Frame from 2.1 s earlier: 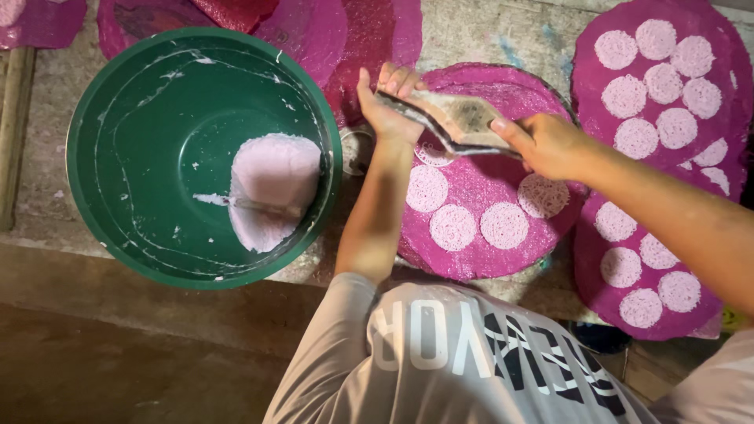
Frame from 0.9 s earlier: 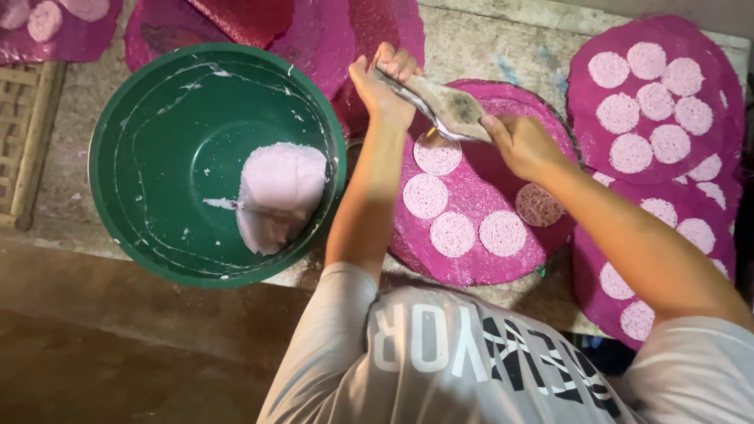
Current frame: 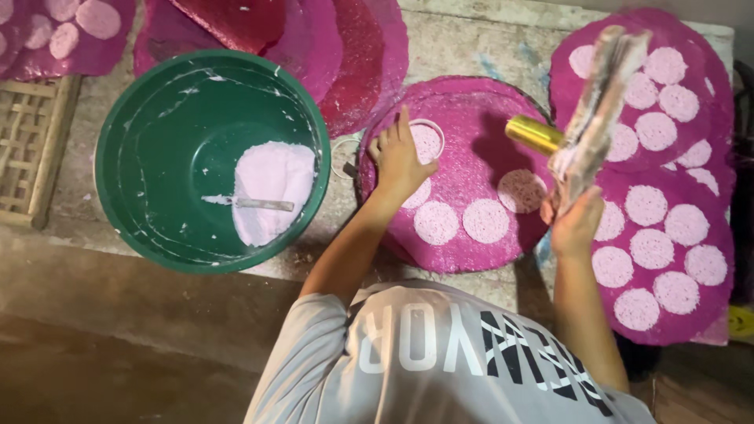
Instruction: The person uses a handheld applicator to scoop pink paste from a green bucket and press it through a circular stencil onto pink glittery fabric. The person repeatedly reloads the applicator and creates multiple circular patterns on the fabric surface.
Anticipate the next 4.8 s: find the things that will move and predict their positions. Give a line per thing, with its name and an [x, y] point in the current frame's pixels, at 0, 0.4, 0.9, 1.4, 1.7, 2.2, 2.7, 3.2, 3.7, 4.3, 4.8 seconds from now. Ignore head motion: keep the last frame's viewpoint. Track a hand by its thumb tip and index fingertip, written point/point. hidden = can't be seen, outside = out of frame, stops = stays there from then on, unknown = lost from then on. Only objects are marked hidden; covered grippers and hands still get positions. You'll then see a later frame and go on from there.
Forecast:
press body with brass barrel: [561, 147] [537, 189] [341, 353] [65, 325] [103, 287] [71, 314] [61, 308] [88, 299] [131, 271] [76, 302] [64, 278]
wooden-handled press plunger: [595, 135] [571, 179] [365, 381] [267, 298] [43, 195] [51, 237] [40, 236] [109, 217] [149, 206] [88, 212] [72, 207]
white ring stencil: [422, 141] [459, 174] [450, 181] stops
paste-covered knife: [250, 203] [250, 203] [250, 203] [250, 203] [250, 203] [254, 221] [259, 238] [275, 210] [251, 234] [215, 214] [216, 225]
left hand: [440, 166]/[401, 105] [481, 211]/[471, 135] [362, 340]/[377, 313] [103, 351]/[140, 329] [114, 306]/[142, 279] [74, 288]/[41, 258] [75, 282]/[20, 254] [112, 284]/[59, 237] [168, 276]/[119, 223] [91, 269]/[16, 227] [95, 261]/[22, 219]
right hand: [600, 190]/[556, 187] [563, 240]/[548, 227] [383, 363]/[376, 306] [286, 293]/[307, 271] [138, 220]/[81, 202] [211, 218]/[206, 199] [244, 265]/[245, 260] [216, 248]/[219, 242] [211, 300]/[201, 294] [210, 297]/[187, 268] [154, 304]/[160, 290]

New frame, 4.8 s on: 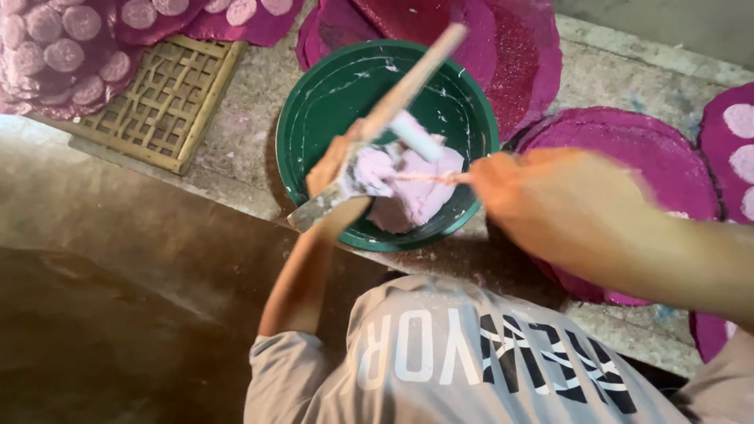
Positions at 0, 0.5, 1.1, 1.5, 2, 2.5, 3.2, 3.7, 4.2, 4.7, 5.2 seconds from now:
press body with brass barrel: [363, 174] [371, 180] [335, 145] [333, 123] [496, 215] [616, 267] [728, 246] outside [699, 222] [650, 211] [658, 190]
wooden-handled press plunger: [398, 118] [412, 126] [341, 67] [325, 57] [621, 163] [747, 287] outside outside outside [686, 199] [697, 188]
white ring stencil: [624, 198] [624, 198] [624, 198] [624, 198] [624, 198] [624, 198] [634, 206] [642, 213] stops
paste-covered knife: [426, 178] [416, 180] [408, 172] [395, 177] [411, 204] stops
left hand: [386, 168]/[362, 118] [383, 168]/[374, 121] [347, 127]/[305, 90] [332, 118]/[294, 94] [500, 242]/[523, 219] [614, 298]/[637, 268] [686, 133]/outside [623, 223]/[636, 218] [650, 134]/[676, 126] [600, 127]/[608, 131] [619, 106]/[631, 113]
right hand: [500, 198]/[504, 189] [449, 199]/[440, 184] [441, 209]/[423, 187] [431, 200]/[413, 177] [682, 175]/[654, 94] [733, 312]/outside outside/[753, 299] outside outside/[746, 282] [720, 221]/[695, 268] [727, 212]/[709, 243]

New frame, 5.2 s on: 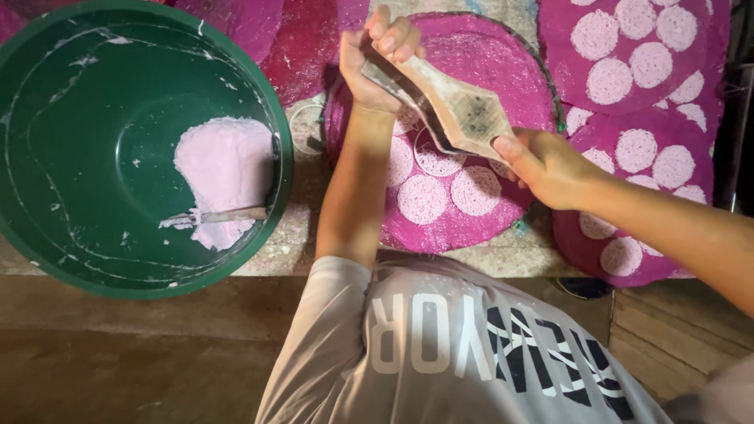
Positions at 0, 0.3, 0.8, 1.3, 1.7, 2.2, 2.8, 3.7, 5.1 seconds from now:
press body with brass barrel: [436, 130] [436, 151] [443, 135] [526, 111] [583, 134] [621, 136] [487, 106] [467, 97] [591, 83]
wooden-handled press plunger: [471, 115] [467, 126] [474, 112] [582, 124] [634, 154] [670, 167] [518, 78] [492, 74] [625, 80]
white ring stencil: [439, 151] [439, 151] [439, 151] [442, 149] [451, 146] [484, 102] [476, 110] [476, 110] [451, 83]
left hand: [356, 34]/[372, 40] [361, 50]/[372, 53] [357, 34]/[375, 38] [451, 173]/[440, 101] [453, 178]/[450, 110] [493, 127]/[488, 59] outside/[431, 14] outside/[415, 17] [474, 115]/[478, 47]
right hand: [503, 138]/[507, 165] [503, 146]/[506, 191] [501, 131]/[506, 168] [598, 194]/[540, 157] [631, 215]/[583, 166] [665, 224]/[614, 176] [556, 88]/[558, 149] [524, 90]/[531, 128] [641, 116]/[590, 140]

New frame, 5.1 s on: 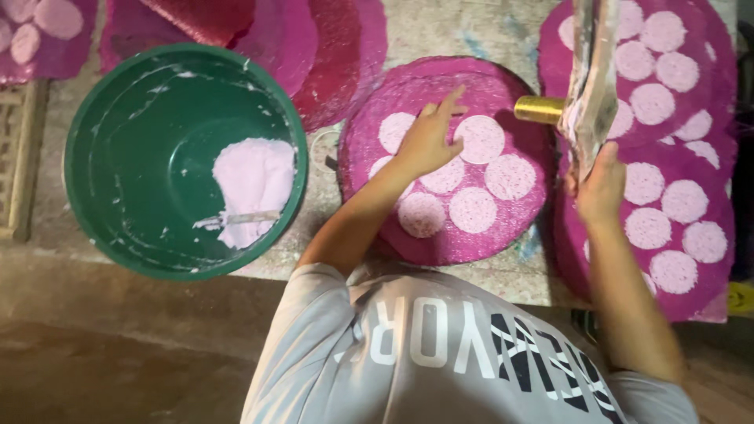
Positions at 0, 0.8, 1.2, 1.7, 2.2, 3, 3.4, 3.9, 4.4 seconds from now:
press body with brass barrel: [568, 115] [477, 220] outside [66, 381] [21, 349] [49, 349] [52, 325] [74, 323] [106, 306]
wooden-handled press plunger: [598, 112] [521, 237] outside [272, 366] [8, 270] [29, 270] [29, 249] [87, 251] [120, 238]
white ring stencil: [438, 115] [421, 123] stops
paste-covered knife: [238, 219] [238, 219] [238, 219] [238, 219] [210, 264] [245, 265] [264, 253] [160, 290] [146, 293]
left hand: [462, 144]/[461, 85] [501, 262]/[516, 223] outside/[446, 409] [160, 412]/[208, 381] [54, 309]/[28, 296] [79, 297]/[4, 280] [62, 293]/outside [111, 311]/[60, 270] [126, 297]/[80, 255]
right hand: [615, 144]/[573, 168] [547, 286]/[540, 273] outside/[476, 357] [319, 363]/[312, 342] [220, 285]/[190, 258] [241, 303]/[204, 286] [251, 276]/[255, 270] [126, 358]/[100, 337] [88, 353]/[79, 336]

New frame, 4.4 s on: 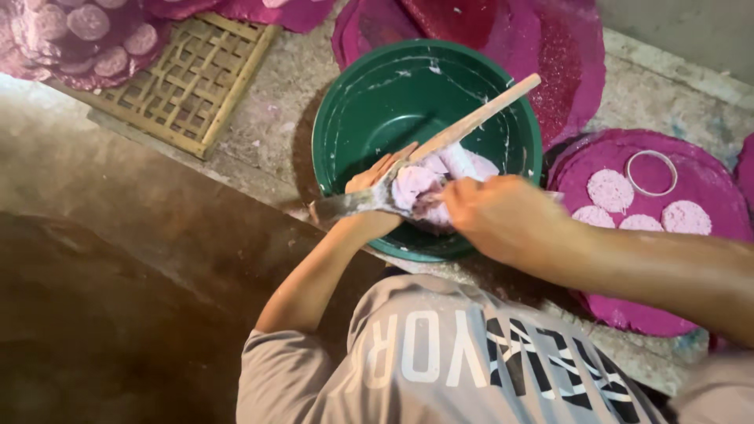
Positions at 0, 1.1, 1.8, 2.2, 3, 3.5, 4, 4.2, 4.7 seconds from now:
press body with brass barrel: [398, 191] [395, 178] [370, 142] [342, 113] [364, 113] [318, 103] [512, 216] [571, 254] [694, 270]
wooden-handled press plunger: [450, 144] [443, 126] [377, 55] [366, 55] [382, 26] [314, 18] [696, 203] [736, 302] outside
paste-covered knife: [434, 194] hidden [436, 131] [422, 159] [442, 101] [419, 130] [449, 159] stops
left hand: [413, 191]/[413, 143] [423, 172]/[409, 120] [379, 125]/[357, 83] [366, 118]/[351, 85] [392, 137]/[387, 103] [357, 116]/[351, 105] [533, 244]/[544, 210] [576, 277]/[584, 253] [678, 297]/[704, 271]
right hand: [471, 205]/[468, 191] [458, 195]/[455, 182] [470, 176]/[455, 143] [464, 187]/[444, 159] [462, 126]/[456, 99] [453, 154]/[441, 131] [742, 198]/outside [716, 328]/[747, 309] outside/[723, 287]

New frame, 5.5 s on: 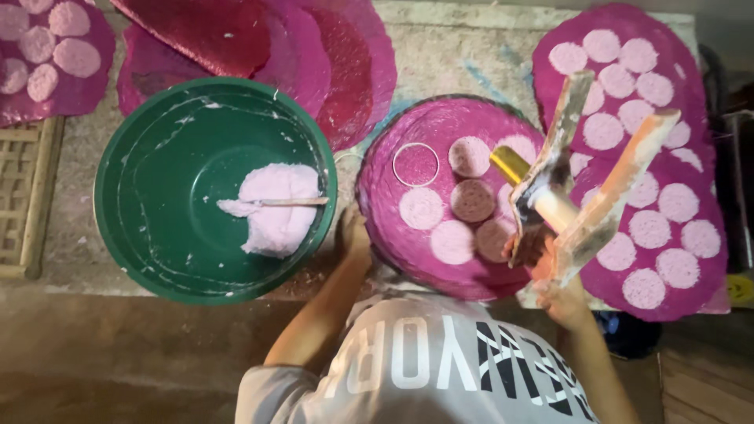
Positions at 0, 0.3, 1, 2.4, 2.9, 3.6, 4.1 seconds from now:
press body with brass barrel: [536, 188] [506, 186] [515, 182] [420, 161] [414, 144] [427, 151] [353, 86]
wooden-handled press plunger: [589, 224] [558, 229] [559, 217] [442, 145] [439, 135] [451, 137] [372, 84]
left hand: [361, 208]/[364, 195] [394, 216]/[376, 175] [392, 163]/[373, 121] [358, 110]/[371, 107] [364, 84]/[373, 83] [372, 91]/[382, 91] [338, 147]/[333, 123]
right hand: [535, 286]/[522, 238] [517, 283]/[506, 234] [525, 279]/[521, 233] [471, 164]/[490, 216] [465, 161]/[475, 193] [476, 156]/[481, 192] [389, 113]/[396, 109]

